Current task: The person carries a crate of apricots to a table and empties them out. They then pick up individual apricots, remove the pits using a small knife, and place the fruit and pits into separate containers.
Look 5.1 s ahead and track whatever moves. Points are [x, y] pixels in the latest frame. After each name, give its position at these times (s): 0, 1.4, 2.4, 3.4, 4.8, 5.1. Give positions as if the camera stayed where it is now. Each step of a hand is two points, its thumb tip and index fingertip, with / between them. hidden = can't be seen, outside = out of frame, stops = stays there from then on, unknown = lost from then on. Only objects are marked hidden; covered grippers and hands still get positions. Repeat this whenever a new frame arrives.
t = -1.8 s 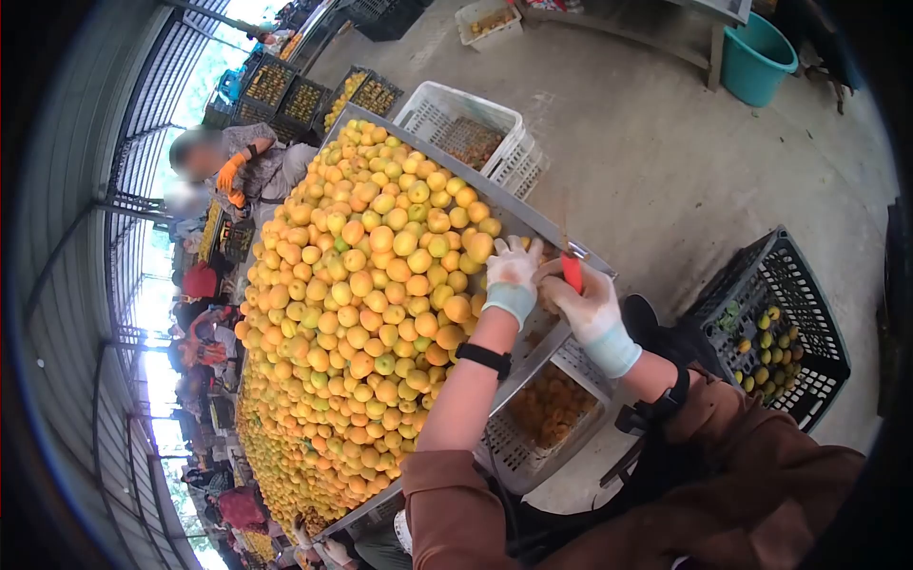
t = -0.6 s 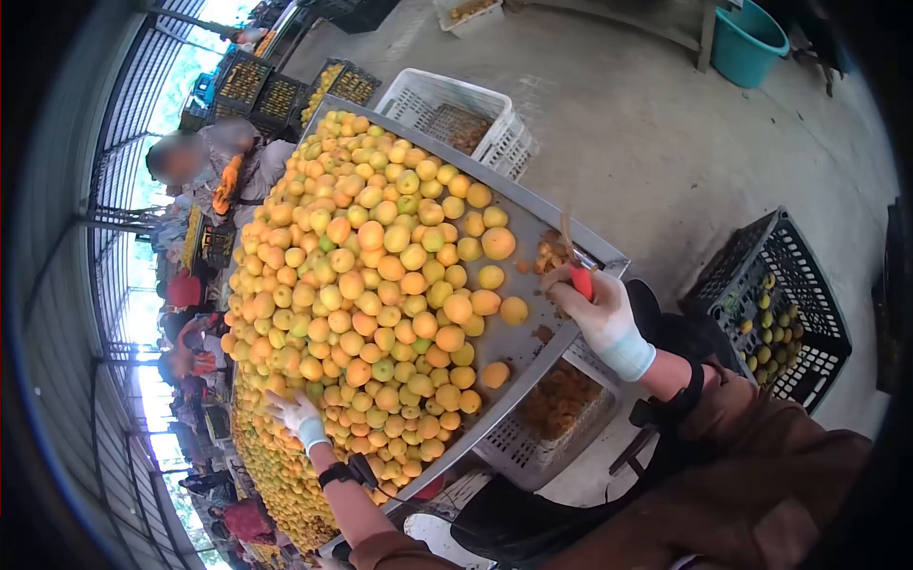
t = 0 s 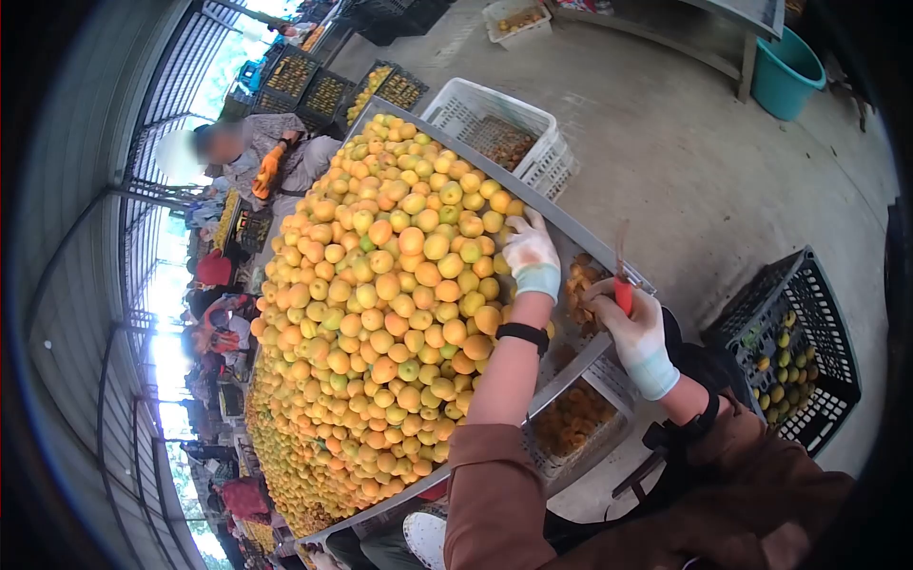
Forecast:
red-handled curved knife: [622, 279] [590, 286] [619, 286] [622, 288] [831, 420] [604, 384]
orange-yellow apricot: hidden hidden hidden hidden [573, 315] [438, 403]
yellow-green apricot: hidden hidden hidden [378, 214] [566, 361] [439, 427]
left hand: [537, 242]/[523, 210] [362, 243]/[352, 236] [378, 205]/[372, 207] [383, 223]/[366, 212] [535, 301]/[594, 306] [411, 396]/[438, 396]
right hand: [600, 304]/[592, 303] [572, 311]/[563, 309] [598, 313]/[587, 308] [600, 310]/[592, 307] [782, 440]/[764, 449] [582, 419]/[575, 413]

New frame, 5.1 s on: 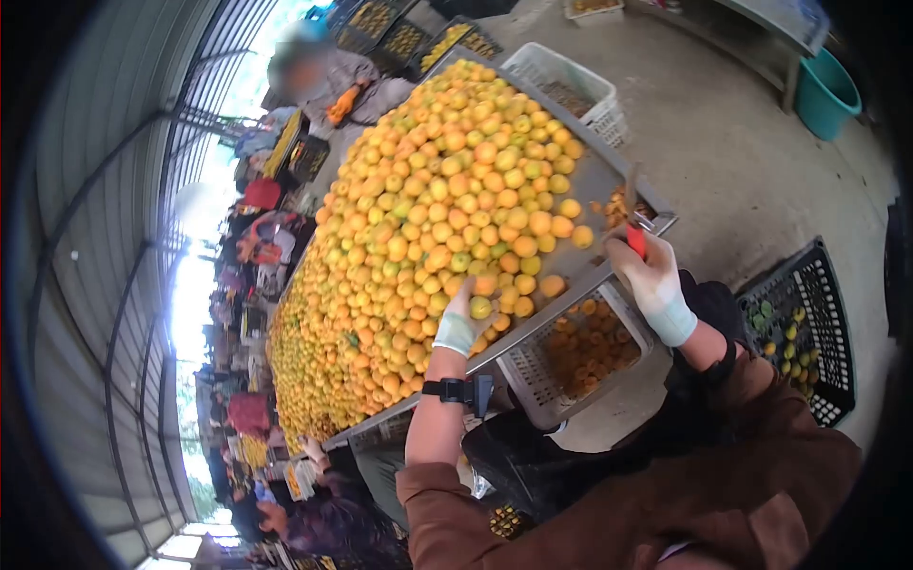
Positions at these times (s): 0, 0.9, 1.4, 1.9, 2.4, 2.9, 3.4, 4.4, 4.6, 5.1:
red-handled curved knife: [632, 225] [576, 233] [588, 228] [585, 234] [592, 225] [589, 230] [593, 226] [595, 229] [605, 226] [593, 229]
left hand: [464, 272]/[486, 279] [428, 255]/[420, 263] [392, 241]/[392, 246] [402, 222]/[400, 223] [389, 220]/[385, 224] [424, 254]/[419, 251] [419, 247]/[415, 250] [387, 216]/[390, 219] [390, 217]/[390, 220] [422, 249]/[416, 248]
right hand: [615, 249]/[609, 253] [567, 246]/[570, 243] [577, 242]/[579, 238] [575, 245]/[579, 240] [581, 241]/[581, 232] [579, 242]/[581, 239] [581, 241]/[582, 235] [582, 243]/[585, 239] [590, 239]/[590, 236] [578, 244]/[580, 247]

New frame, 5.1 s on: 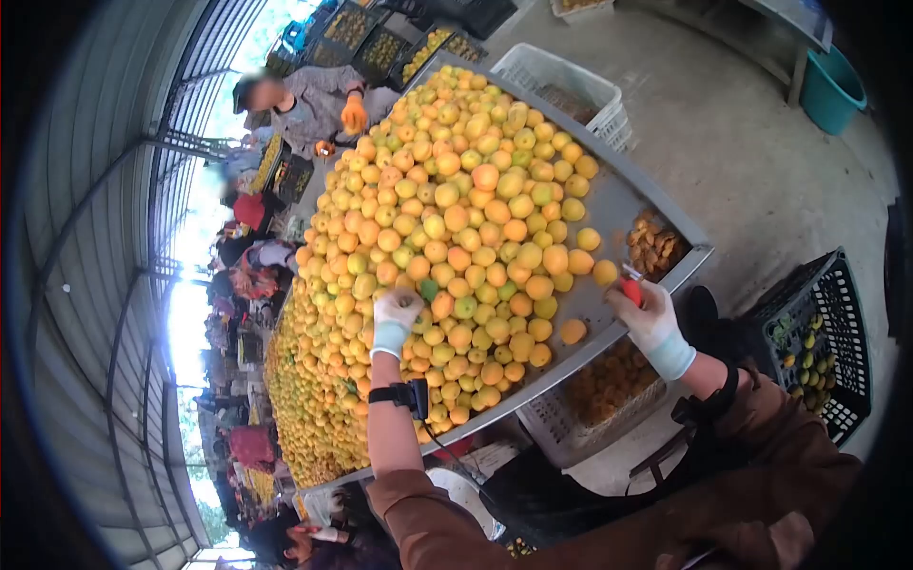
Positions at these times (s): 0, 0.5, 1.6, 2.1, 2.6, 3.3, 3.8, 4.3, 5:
red-handled curved knife: [629, 279] [622, 278] [631, 285] [647, 256] [652, 256] [638, 289] [642, 275] [646, 273] hidden
green apricot: [464, 306] [464, 306] [464, 306] [464, 306] [464, 306] [464, 306] [481, 251] hidden hidden
green leaf: [428, 289] hidden [739, 147] [825, 269] [678, 270] [670, 290] [673, 284] [670, 268] hidden
left hand: [418, 296]/[411, 295] [432, 297]/[410, 294] [728, 200]/[742, 172] [792, 292]/[790, 255] [507, 291]/[505, 293] [504, 293]/[495, 292] [477, 234]/[483, 232] [548, 190]/[532, 180] [830, 311]/[827, 276]
right hand: [612, 300]/[612, 301] [612, 297]/[615, 284] [618, 300]/[612, 301] [633, 282]/[629, 287] [641, 281]/[637, 287] [632, 310]/[628, 309] [638, 302]/[629, 300] [638, 284]/[635, 276] unknown

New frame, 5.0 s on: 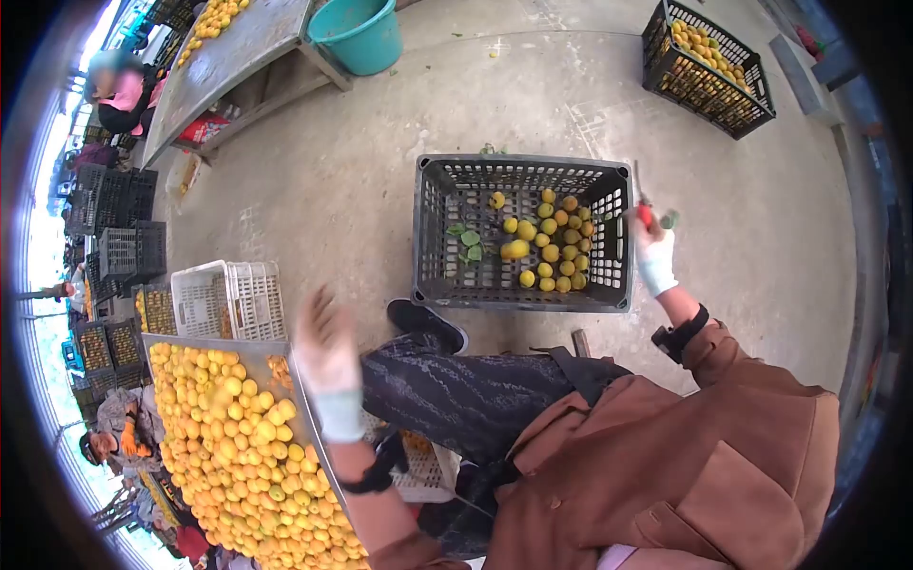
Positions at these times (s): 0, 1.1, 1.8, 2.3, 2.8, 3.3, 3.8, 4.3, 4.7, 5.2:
red-handled curved knife: [642, 204] [579, 218] [281, 384] [306, 376] [325, 370] [227, 379] [271, 387] [287, 373] [271, 376] [271, 376]
black plastic crate with greenish apricots: [524, 234] [517, 226] [497, 224] stops
green leaf: [668, 219] [597, 240] [289, 415] [306, 401] [332, 398] [228, 393] hidden hidden hidden [243, 353]
yellow apricot: hidden hidden hidden hidden hidden hidden hidden [164, 407] [178, 401] [202, 389]
left hand: [346, 313]/[322, 293] [512, 444]/[512, 437] [496, 448]/[510, 438] [486, 429]/[496, 420] [466, 448]/[471, 436] [205, 431]/[204, 426] [218, 386]/[206, 388] [146, 402]/[153, 394] [175, 362]/[170, 363] [181, 364]/[173, 358]
right hand: [630, 218]/[630, 214] [554, 228]/[543, 222] [266, 411]/[266, 410] [274, 395]/[275, 395] [303, 405]/[295, 394] [216, 416]/[222, 408] [271, 397]/[276, 388] [287, 372]/[287, 365] [255, 384]/[250, 370] [227, 368]/[232, 361]

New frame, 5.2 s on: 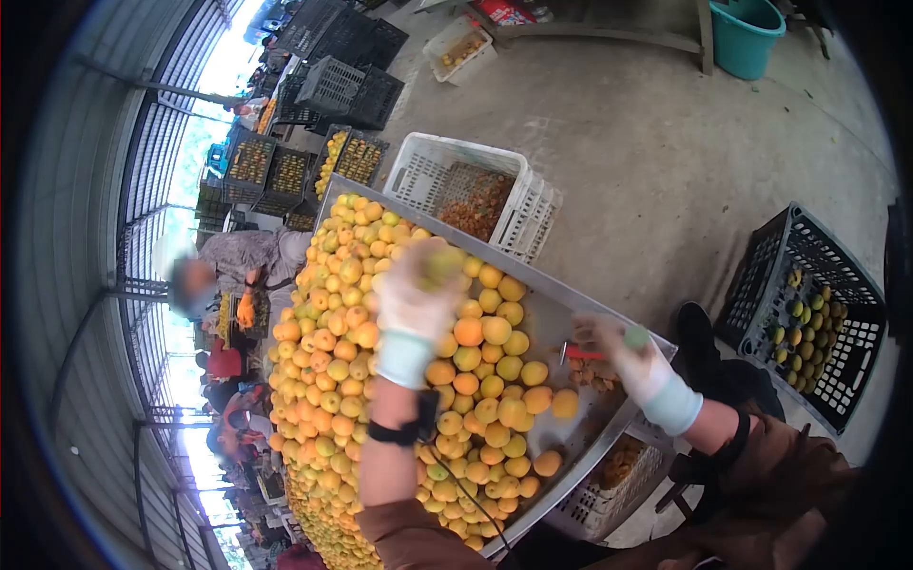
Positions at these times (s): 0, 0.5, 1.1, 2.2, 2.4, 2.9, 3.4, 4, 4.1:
green leaf: [635, 338] hidden hidden hidden [823, 313] [575, 325] [656, 274] hidden hidden
yellow apricot: [473, 330] [598, 357] [621, 354] hidden hidden hidden hidden hidden hidden
yellow-green apricot: [441, 265] [629, 337] [642, 326] hidden hidden hidden hidden hidden hidden
yellow-green apricot: hidden hidden hidden hidden hidden [427, 309] [610, 298] [644, 307] [698, 303]
yellow-green apricot: hidden hidden hidden hidden hidden hidden [624, 329] [647, 347] [697, 344]
orange-green apricot: hidden hidden hidden hidden hidden hidden [470, 352] [604, 323] [659, 313]
left hand: [459, 275]/[441, 253] [491, 283]/[456, 251] [427, 257]/[408, 233] [462, 288]/[446, 277] [454, 325]/[432, 292] [454, 338]/[437, 297] [475, 360]/[454, 343] [540, 349]/[542, 324] [541, 343]/[541, 319]
right hand: [595, 346]/[581, 328] [638, 301]/[598, 326] [648, 288]/[623, 327] [848, 301]/[844, 289] [785, 323]/[785, 285] [531, 335]/[518, 341] [603, 272]/[587, 292] [642, 281]/[590, 293] [702, 298]/[657, 276]

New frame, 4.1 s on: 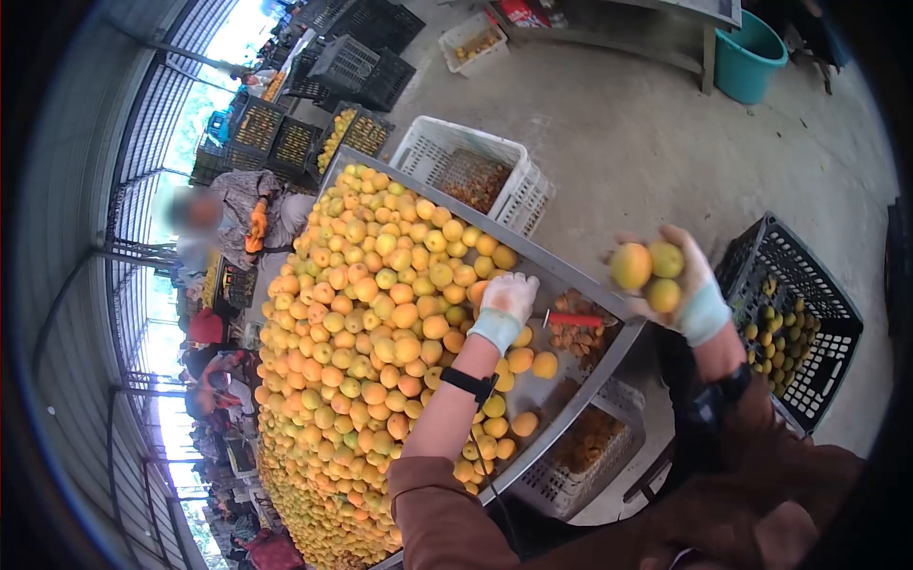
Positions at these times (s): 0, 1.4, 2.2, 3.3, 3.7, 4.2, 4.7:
green leaf: hidden [578, 301] [575, 318] [595, 352] hidden hidden hidden
yellow apricot: hidden hidden hidden hidden [458, 396] [694, 444] hidden
left hand: [527, 308]/[528, 286] [378, 184]/[370, 176] [397, 186]/[391, 182] [328, 241]/[309, 253] [463, 413]/[444, 394] [576, 550]/[556, 534] [395, 452]/[369, 444]
right hand: [666, 255]/[630, 238] [547, 302]/[536, 296] [547, 318]/[536, 312] [561, 356]/[550, 353] [544, 362]/[522, 362] [746, 408]/[711, 429] [781, 333]/[781, 312]

